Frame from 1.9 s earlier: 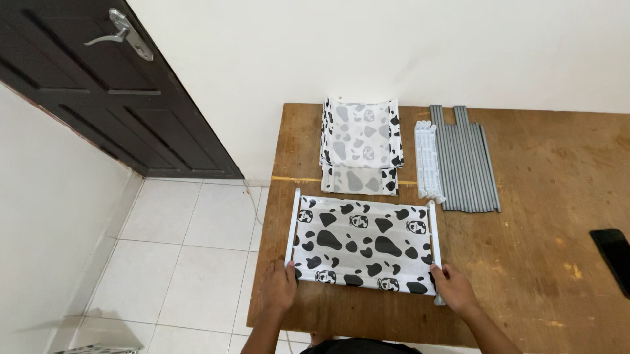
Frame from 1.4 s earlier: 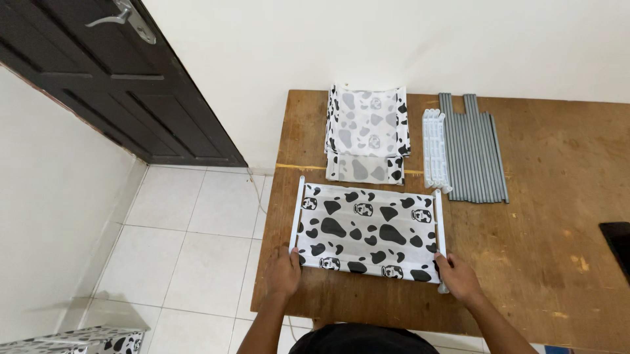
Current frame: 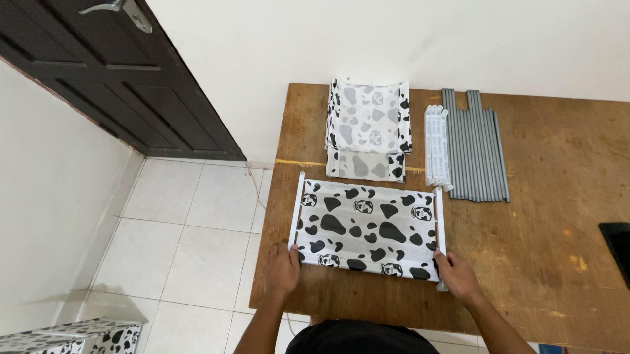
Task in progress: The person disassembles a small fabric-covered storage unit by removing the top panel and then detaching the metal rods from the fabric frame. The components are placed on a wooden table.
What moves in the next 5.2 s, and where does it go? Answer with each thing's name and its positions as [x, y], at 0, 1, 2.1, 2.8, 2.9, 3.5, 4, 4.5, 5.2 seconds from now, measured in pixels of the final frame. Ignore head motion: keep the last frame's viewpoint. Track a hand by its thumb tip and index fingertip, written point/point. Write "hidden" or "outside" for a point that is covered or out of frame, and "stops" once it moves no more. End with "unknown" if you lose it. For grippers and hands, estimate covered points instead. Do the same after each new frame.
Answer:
cow-print fabric panel: [367, 229] [383, 209] [368, 256] [365, 259] [365, 259] [382, 254] [375, 254] [374, 240] [376, 237]
white plastic side bracket: [441, 237] [498, 216] [447, 262] [441, 263] [441, 263] [462, 260] [453, 260] [457, 249] [456, 243]
white plastic side bracket with rods: [295, 218] [277, 207] [290, 250] [289, 250] [289, 250] [308, 234] [292, 236] [290, 233] [289, 229]
gray metal rod: hidden hidden [368, 268] [365, 271] [365, 271] [381, 267] [373, 268] [373, 255] [375, 251]
gray metal rod: hidden [383, 214] [370, 238] [367, 242] [367, 241] [386, 237] [378, 238] [377, 227] [378, 223]
left hand: [294, 245]/[289, 249] [270, 196]/[288, 200] [296, 215]/[293, 206] [296, 229]/[290, 206] [296, 228]/[291, 204] [316, 215]/[313, 203] [305, 207]/[299, 212] [300, 176]/[300, 196] [296, 173]/[298, 193]
right hand: [437, 251]/[438, 270] [502, 215]/[475, 212] [443, 219]/[443, 237] [435, 230]/[438, 233] [435, 230]/[439, 232] [359, 220]/[362, 202] [449, 201]/[446, 218] [459, 189]/[451, 211] [457, 180]/[451, 202]

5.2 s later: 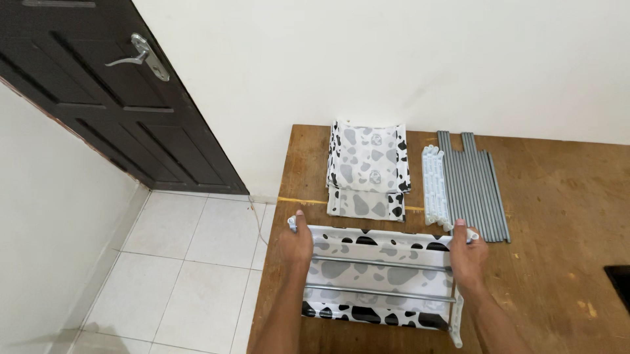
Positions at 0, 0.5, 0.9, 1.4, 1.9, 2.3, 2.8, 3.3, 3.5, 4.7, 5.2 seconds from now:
cow-print fabric panel: [380, 278] [380, 282] [381, 279] [380, 276] [380, 275] [381, 273] [377, 273] [373, 262] [378, 246] [378, 251] [361, 246]
white plastic side bracket: [462, 287] [464, 291] [468, 285] [467, 283] [467, 280] [469, 279] [468, 278] [462, 259] [476, 253] [471, 256] [480, 254]
white plastic side bracket with rods: [292, 268] [293, 271] [292, 270] [290, 267] [289, 266] [289, 264] [288, 264] [289, 268] [297, 236] [295, 241] [279, 245]
gray metal rod: [379, 293] [380, 297] [380, 295] [379, 293] [378, 291] [380, 290] [379, 289] [374, 278] [380, 261] [379, 264] [381, 255]
gray metal rod: [382, 264] [383, 265] [383, 263] [380, 259] [380, 258] [382, 254] [381, 254] [373, 239] [381, 225] [376, 230] [360, 226]
left hand: [301, 212]/[302, 231] [301, 214]/[301, 237] [300, 215]/[292, 231] [297, 210]/[296, 234] [296, 209]/[295, 235] [294, 207]/[294, 227] [294, 208]/[295, 232] [292, 204]/[290, 221] [306, 212]/[305, 228] [298, 238]/[297, 250] [283, 242]/[286, 254]
right hand: [460, 222]/[455, 243] [461, 223]/[456, 244] [464, 219]/[460, 241] [465, 214]/[459, 236] [467, 213]/[458, 237] [467, 212]/[456, 229] [468, 214]/[456, 224] [454, 252]/[448, 257] [467, 242]/[463, 249] [463, 243]/[463, 248] [472, 246]/[469, 251]

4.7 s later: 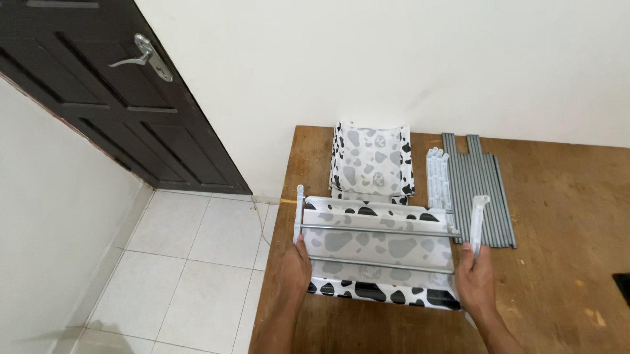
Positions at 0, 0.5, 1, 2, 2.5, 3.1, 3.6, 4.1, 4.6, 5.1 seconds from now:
cow-print fabric panel: [380, 252] [363, 246] [358, 267] [369, 272] stops
white plastic side bracket: [474, 258] [482, 256] [483, 259] [451, 255] [419, 239] [416, 249] [428, 245] [415, 240] [438, 195] [425, 187]
white plastic side bracket with rods: [297, 241] [281, 244] [280, 256] [295, 268] stops
gray metal rod: [381, 265] [383, 256] [383, 256] [363, 265] [329, 260] [318, 258] [332, 253] [352, 243] [352, 251] [358, 249]
gray metal rod: [379, 230] [363, 227] [356, 245] [384, 260] stops
left hand: [301, 238]/[299, 250] [285, 241]/[288, 254] [284, 254]/[284, 266] [267, 244]/[261, 246] [409, 264]/[401, 260] [411, 259]/[403, 257] [425, 241]/[399, 244] [414, 195]/[400, 205] [399, 219]/[389, 228] [391, 226]/[383, 234]
right hand: [466, 245]/[466, 249] [474, 248]/[472, 253] [476, 246]/[469, 252] [442, 241]/[441, 245] [411, 229]/[409, 235] [414, 238]/[403, 248] [429, 259]/[420, 260] [420, 261]/[424, 255] [430, 223]/[437, 232] [419, 217]/[430, 224]

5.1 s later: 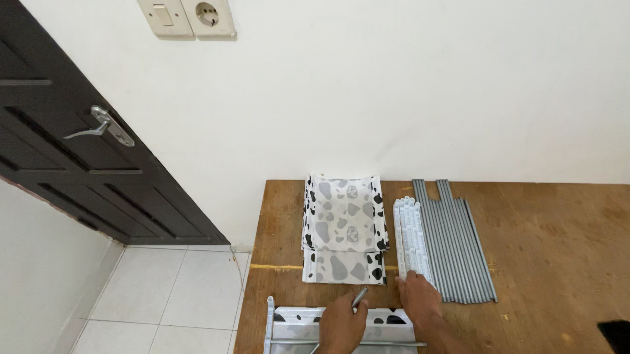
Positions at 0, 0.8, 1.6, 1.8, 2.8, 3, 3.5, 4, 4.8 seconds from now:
gray metal rod: [332, 331] [355, 304] [331, 279] [347, 279] [491, 246] [487, 246] [476, 241] [478, 242] [474, 238]
left hand: [365, 300]/[358, 310] [369, 293]/[366, 295] [314, 210]/[326, 221] [322, 228]/[327, 232] [349, 340]/[346, 317] [352, 343]/[348, 317] [364, 343]/[357, 319] [367, 351]/[360, 324] outside/[358, 325]
right hand: [398, 278]/[411, 284] [391, 280]/[408, 289] [363, 336]/[363, 334] [387, 324]/[389, 322] [513, 302]/[512, 299] [509, 299]/[508, 296] [493, 301]/[495, 290] [496, 303]/[493, 284] [491, 305]/[489, 278]

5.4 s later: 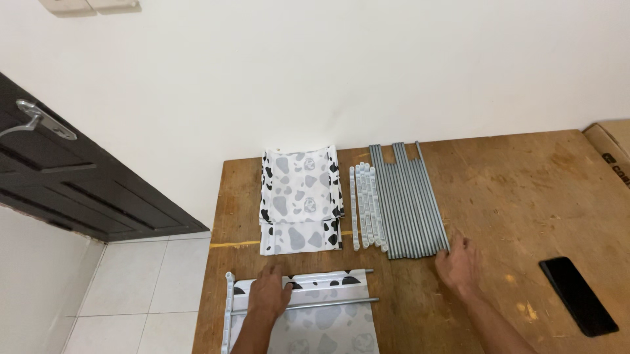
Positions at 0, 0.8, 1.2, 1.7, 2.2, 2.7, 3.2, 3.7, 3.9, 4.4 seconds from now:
white plastic side bracket with rods: [227, 319] [227, 319] [227, 319] [215, 345] [212, 324] [217, 318] [220, 320] [218, 313] [216, 310] [223, 304]
gray metal rod: [305, 306] [305, 306] [293, 322] [293, 320] [286, 317] [281, 319] [284, 318] [281, 305] [286, 308] [288, 306]
left hand: [289, 287]/[280, 272] [279, 326]/[276, 298] [262, 331]/[263, 307] [246, 321]/[234, 305] [241, 284]/[246, 292] [243, 284]/[246, 290] [243, 287]/[246, 294] [243, 277]/[246, 284] [242, 275]/[246, 280] [247, 268]/[249, 276]
right hand: [442, 252]/[458, 232] [356, 327]/[351, 305] [358, 318]/[353, 305] [365, 311]/[359, 296] [333, 307]/[345, 304] [330, 314]/[341, 302] [330, 311]/[343, 302] [331, 298]/[343, 291] [336, 297]/[351, 300] [340, 294]/[352, 290]

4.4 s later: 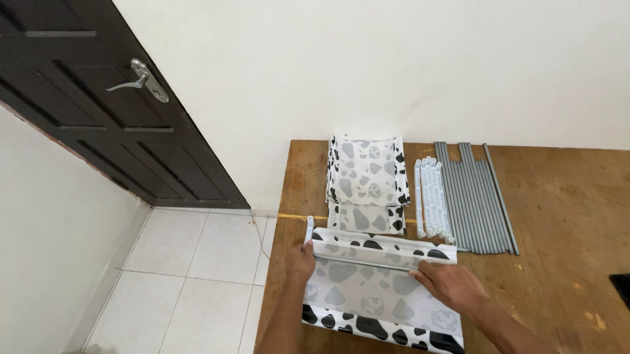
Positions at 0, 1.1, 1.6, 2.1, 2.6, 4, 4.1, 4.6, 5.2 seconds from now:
cow-print fabric panel: [382, 289] [387, 282] [371, 282] [360, 296] [368, 302] [407, 288] [405, 281] [396, 232] [408, 209]
white plastic side bracket with rods: [304, 265] [304, 263] [295, 268] [283, 269] [284, 270] [282, 284] [281, 285] [300, 306] [303, 311]
gray metal rod: [392, 268] [398, 259] [405, 264] [437, 254] [423, 270] hidden hidden hidden hidden
left hand: [309, 241]/[308, 250] [308, 239]/[306, 250] [301, 241]/[298, 251] [290, 247]/[291, 251] [296, 242]/[295, 258] [288, 248]/[290, 261] [286, 250]/[287, 261] [284, 267]/[296, 282] [283, 277]/[297, 292]
right hand: [414, 275]/[423, 273] [415, 268]/[424, 262] [432, 277]/[442, 269] [459, 273]/[464, 274] [450, 297]/[451, 283] [475, 278]/[469, 280] [482, 275]/[475, 277] [420, 265]/[413, 261] [396, 262]/[393, 263]

